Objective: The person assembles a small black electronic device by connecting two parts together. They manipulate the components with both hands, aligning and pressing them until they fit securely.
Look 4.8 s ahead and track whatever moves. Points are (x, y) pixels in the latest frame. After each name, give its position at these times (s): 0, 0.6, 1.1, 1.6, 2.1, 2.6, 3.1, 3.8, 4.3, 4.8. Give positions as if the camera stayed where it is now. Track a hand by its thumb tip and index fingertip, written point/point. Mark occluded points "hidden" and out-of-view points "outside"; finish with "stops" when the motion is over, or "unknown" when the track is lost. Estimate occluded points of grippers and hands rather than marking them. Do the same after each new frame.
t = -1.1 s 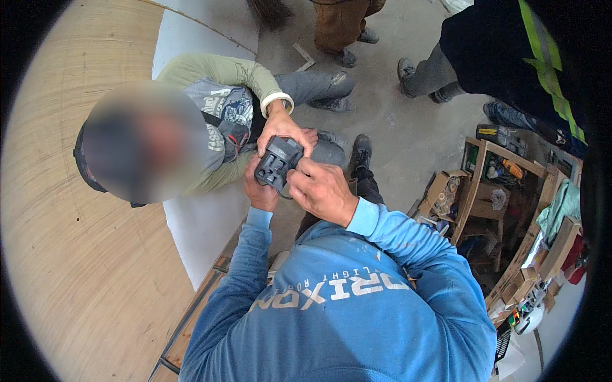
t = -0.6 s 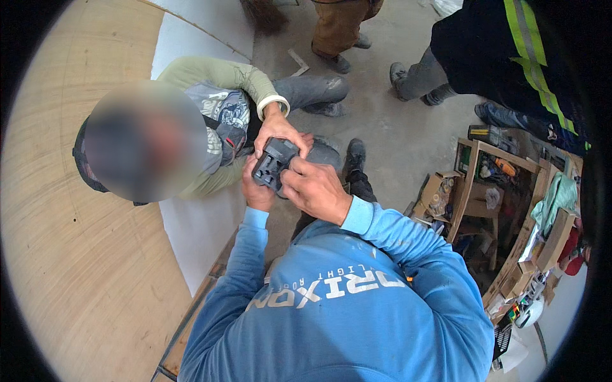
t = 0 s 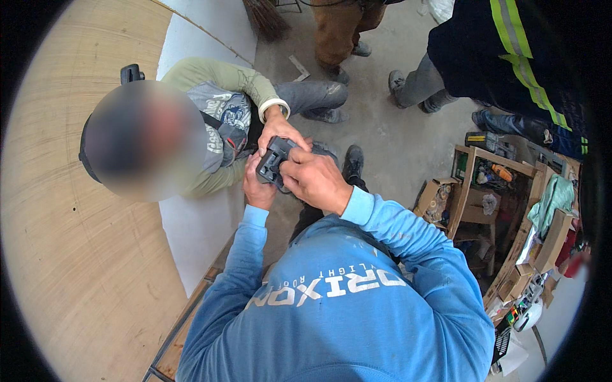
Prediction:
small black electronic device: (276, 160) (267, 163) (263, 167) (264, 167) (267, 166) (266, 165) (268, 168) (285, 136) (294, 72) (296, 43)
left hand: (279, 169)/(259, 158) (284, 171)/(262, 156) (284, 169)/(263, 155) (287, 169)/(264, 154) (288, 168)/(266, 152) (289, 169)/(268, 149) (290, 166)/(269, 148) (308, 138)/(280, 116) (314, 83)/(284, 61) (305, 54)/(277, 49)
right hand: (286, 179)/(290, 175) (282, 176)/(284, 171) (280, 172)/(281, 168) (280, 171)/(282, 167) (283, 169)/(284, 164) (285, 170)/(286, 163) (288, 164)/(290, 160) (302, 117)/(302, 112) (349, 63)/(351, 71) (383, 144)/(388, 150)

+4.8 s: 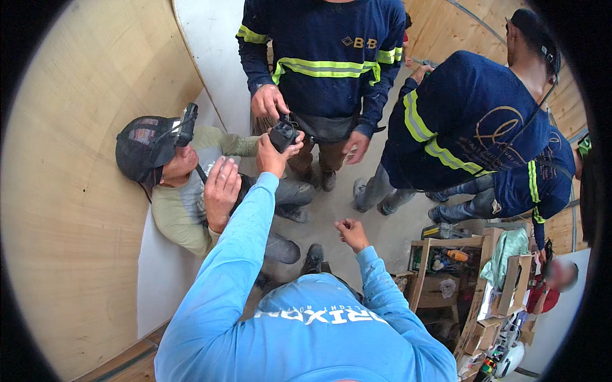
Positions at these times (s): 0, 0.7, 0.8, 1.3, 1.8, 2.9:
small black electronic device: (284, 136) (273, 143) (276, 141) (274, 131) stops
left hand: (288, 147)/(271, 139) (282, 151)/(261, 152) (286, 147)/(266, 149) (293, 175)/(274, 160) (226, 215)/(215, 198) (256, 242)/(252, 225)
right hand: (335, 224)/(339, 230) (332, 251)/(335, 253) (336, 251)/(340, 252) (324, 245)/(327, 248) (289, 244)/(293, 244) (290, 256)/(294, 255)

